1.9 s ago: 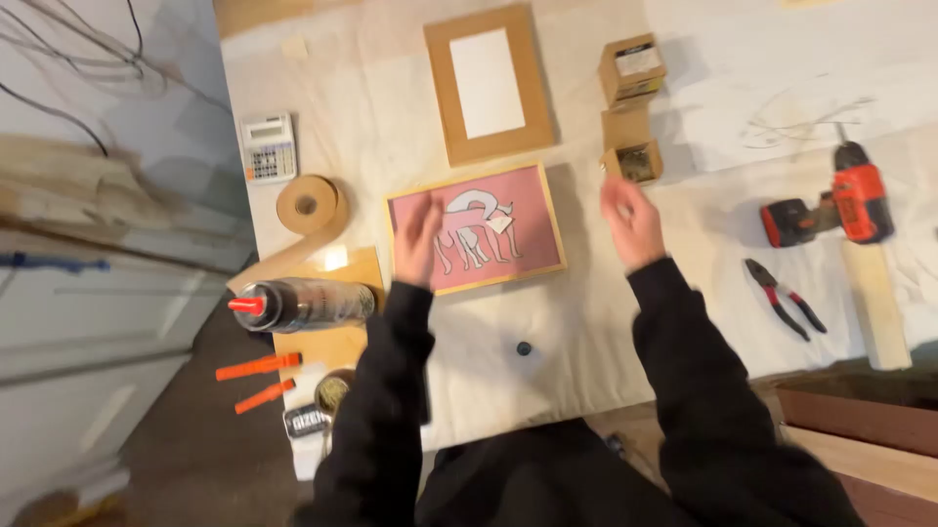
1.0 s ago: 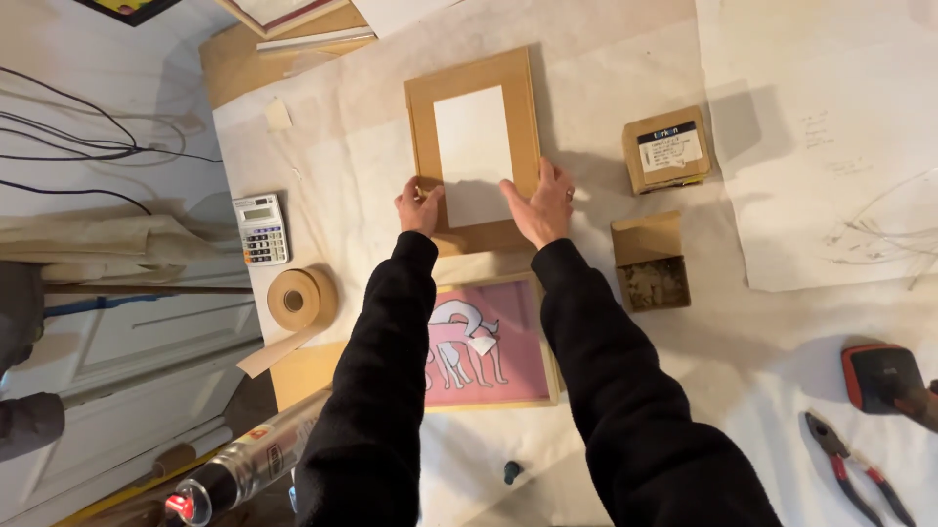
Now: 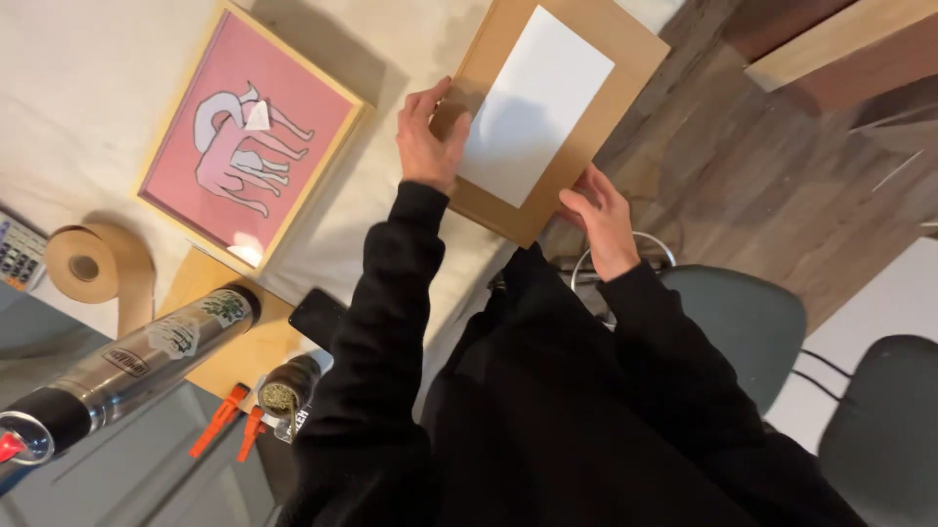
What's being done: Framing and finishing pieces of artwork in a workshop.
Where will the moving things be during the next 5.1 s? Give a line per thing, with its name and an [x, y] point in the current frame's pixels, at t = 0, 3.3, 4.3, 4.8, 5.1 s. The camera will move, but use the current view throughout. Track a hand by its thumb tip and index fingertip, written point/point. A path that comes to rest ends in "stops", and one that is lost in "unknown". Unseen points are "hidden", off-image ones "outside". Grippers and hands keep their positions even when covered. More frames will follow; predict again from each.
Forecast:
wooden picture frame with brown taped back and yellow figure artwork: [538, 108] [510, 191] hidden hidden [502, 191]
long pale sanding block: hidden [581, 220] [527, 208] [555, 201] [548, 205]
left hand: [465, 119]/[448, 80] [481, 178]/[441, 151] unknown
right hand: [571, 195]/[577, 159] [571, 258]/[584, 234] [530, 241]/[547, 216] [541, 230]/[560, 208] [536, 238]/[555, 215]

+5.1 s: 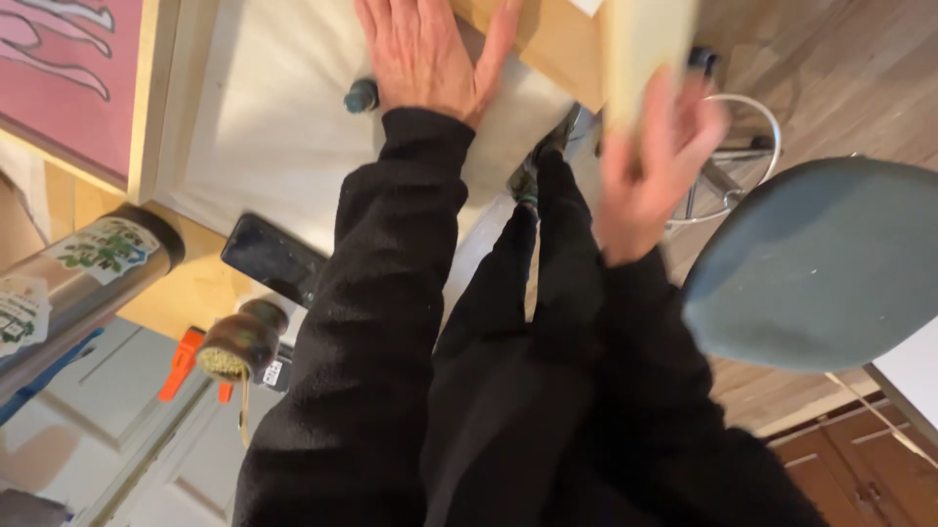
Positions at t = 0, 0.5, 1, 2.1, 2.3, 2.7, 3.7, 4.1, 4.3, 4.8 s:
wooden picture frame with brown taped back and yellow figure artwork: [557, 32] [577, 29] outside outside outside outside outside outside outside outside
long pale sanding block: [648, 62] [720, 33] [611, 225] [621, 84] outside outside [785, 125] [643, 205] [626, 148] [675, 155]
left hand: [510, 5]/outside [515, 9]/outside [508, 2]/outside outside [516, 5]/outside [540, 33]/[415, 5] unknown
right hand: [612, 130]/[656, 83] [699, 41]/outside [595, 264]/[641, 224] [652, 130]/[694, 65] outside outside [820, 142]/[791, 55] [704, 210]/[619, 100] [686, 162]/[586, 80] [751, 185]/[632, 95]

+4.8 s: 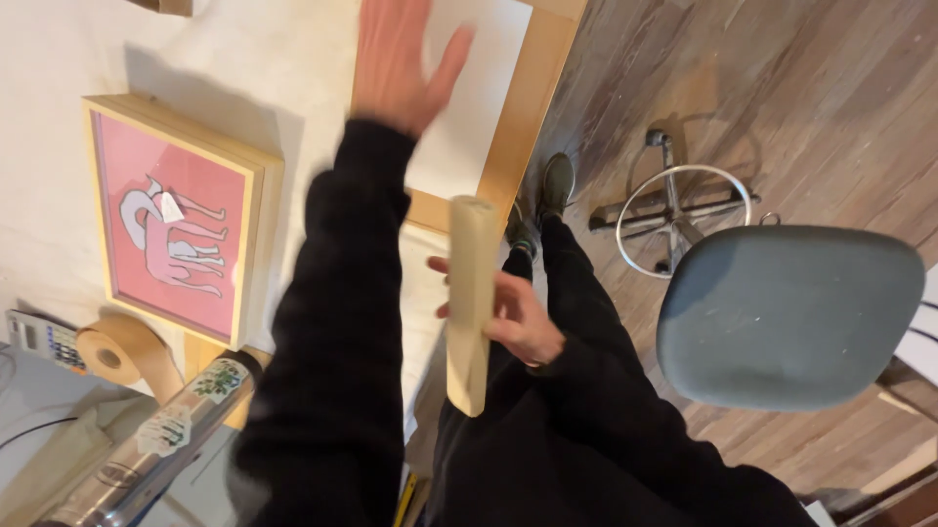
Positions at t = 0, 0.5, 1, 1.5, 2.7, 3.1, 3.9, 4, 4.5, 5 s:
wooden picture frame with brown taped back and yellow figure artwork: [472, 95] [436, 166] [452, 218] [440, 211] [446, 201] [441, 200] [437, 202] [441, 193] [455, 202] [452, 198]
long pale sanding block: [469, 305] [514, 218] [515, 225] [490, 218] [521, 215] [508, 221] [511, 216] [512, 212] [541, 195] [578, 176]
left hand: [458, 54]/[444, 9] [465, 224]/[393, 186] [467, 222]/[412, 190] [466, 222]/[405, 185] [468, 222]/[396, 185] stops
right hand: [492, 320]/[455, 272] [509, 272]/[534, 232] [510, 271]/[520, 244] [493, 253]/[499, 222] [522, 258]/[529, 232] [496, 266]/[512, 236] [498, 265]/[512, 235] [501, 264]/[512, 234] [519, 210]/[533, 180] [550, 177]/[574, 150]

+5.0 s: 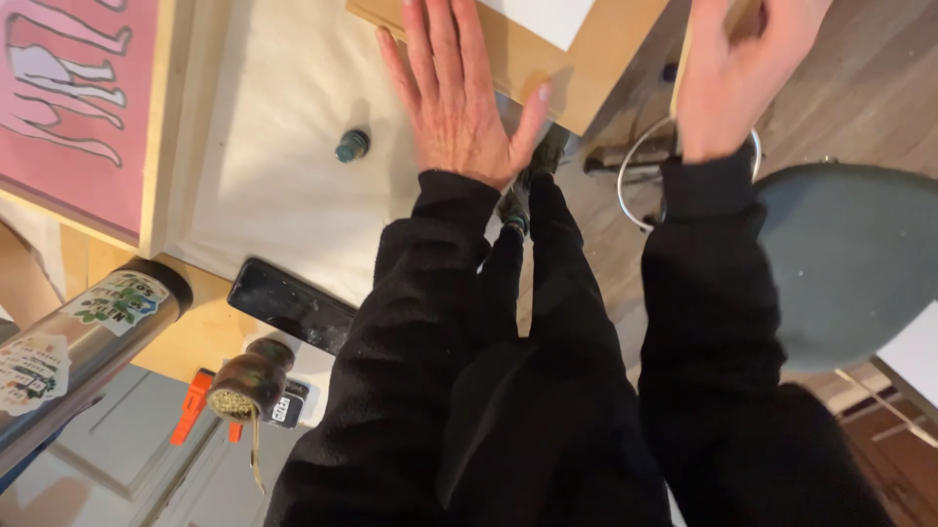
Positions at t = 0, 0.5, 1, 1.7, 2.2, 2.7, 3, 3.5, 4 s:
wooden picture frame with brown taped back and yellow figure artwork: [545, 32] [529, 9] outside outside outside outside outside hidden hidden
long pale sanding block: [718, 37] [610, 242] [622, 245] [580, 155] outside hidden hidden hidden hidden
left hand: [547, 81]/outside [522, 78]/outside [535, 81]/outside [538, 92]/[455, 1] [532, 102]/[457, 17] outside outside outside [427, 184]/outside
right hand: [694, 23]/outside [595, 284]/[622, 251] [606, 269]/[642, 234] [618, 193]/[640, 156] unknown

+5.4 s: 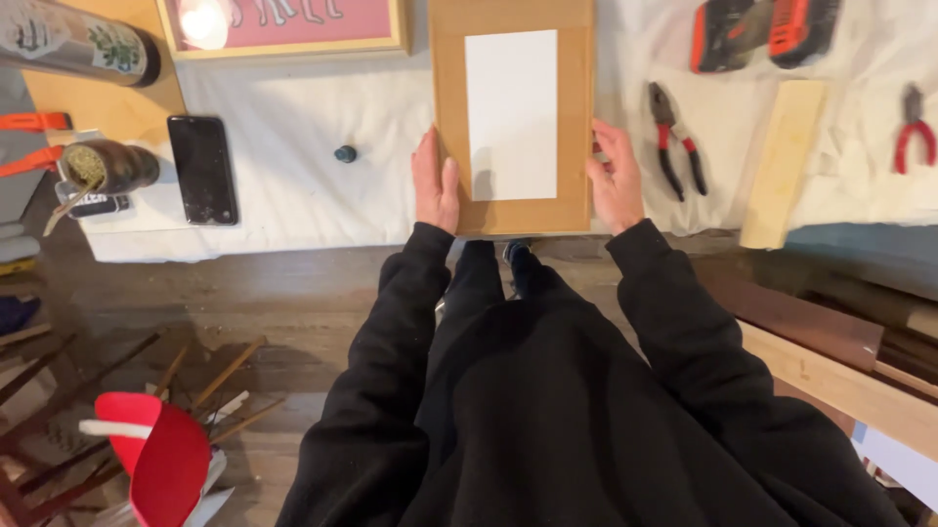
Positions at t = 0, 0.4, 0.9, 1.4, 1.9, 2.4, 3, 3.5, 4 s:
orange and black cordless drill: [768, 32] [768, 32] [748, 21] [646, 171] [605, 199] [603, 194] [591, 173] [584, 169] [579, 168]
left hand: [452, 161]/[432, 129] [463, 163]/[434, 129] [487, 208]/[447, 162] [583, 190]/[544, 163] [583, 187]/[549, 182] [581, 182]/[549, 183] [596, 230]/[576, 219] [657, 211]/[652, 195] [646, 201]/[640, 191]
right hand: [585, 157]/[592, 124] [580, 158]/[590, 115] [736, 54]/[791, 15] [644, 229]/[658, 186] [604, 260]/[614, 232] [605, 256]/[615, 231] [608, 241]/[615, 208] [650, 254]/[650, 240] [664, 252]/[655, 245]

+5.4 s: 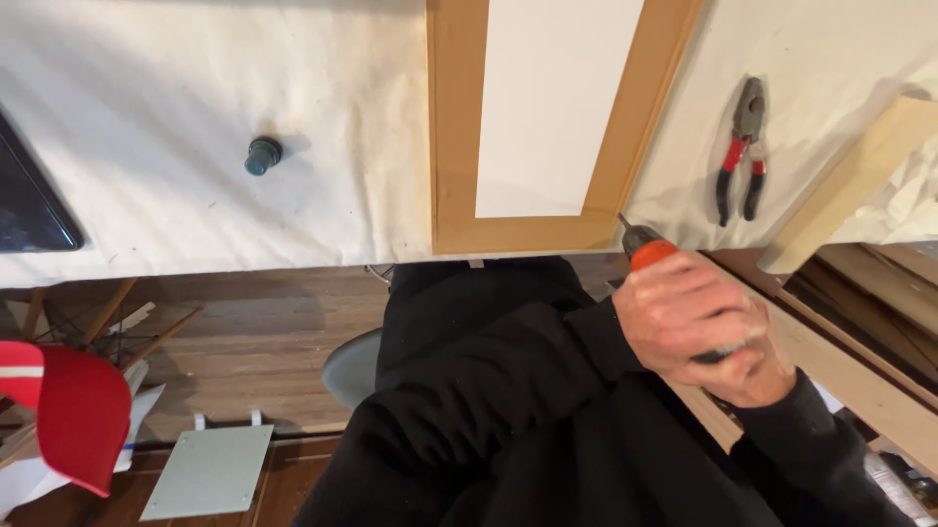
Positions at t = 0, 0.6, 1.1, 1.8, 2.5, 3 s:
orange and black cordless drill: [660, 266] [527, 335] [495, 317] [493, 316] [446, 283] [449, 285]
left hand: [749, 357]/[744, 336] [449, 262]/[384, 243] [435, 238]/[376, 235] [405, 299]/[372, 288] [470, 373]/[462, 354] [497, 386]/[487, 361]
right hand: [687, 355]/[680, 328] [526, 369]/[517, 321] [487, 347]/[477, 297] [484, 336]/[476, 288] [502, 356]/[498, 307] [518, 354]/[513, 309]

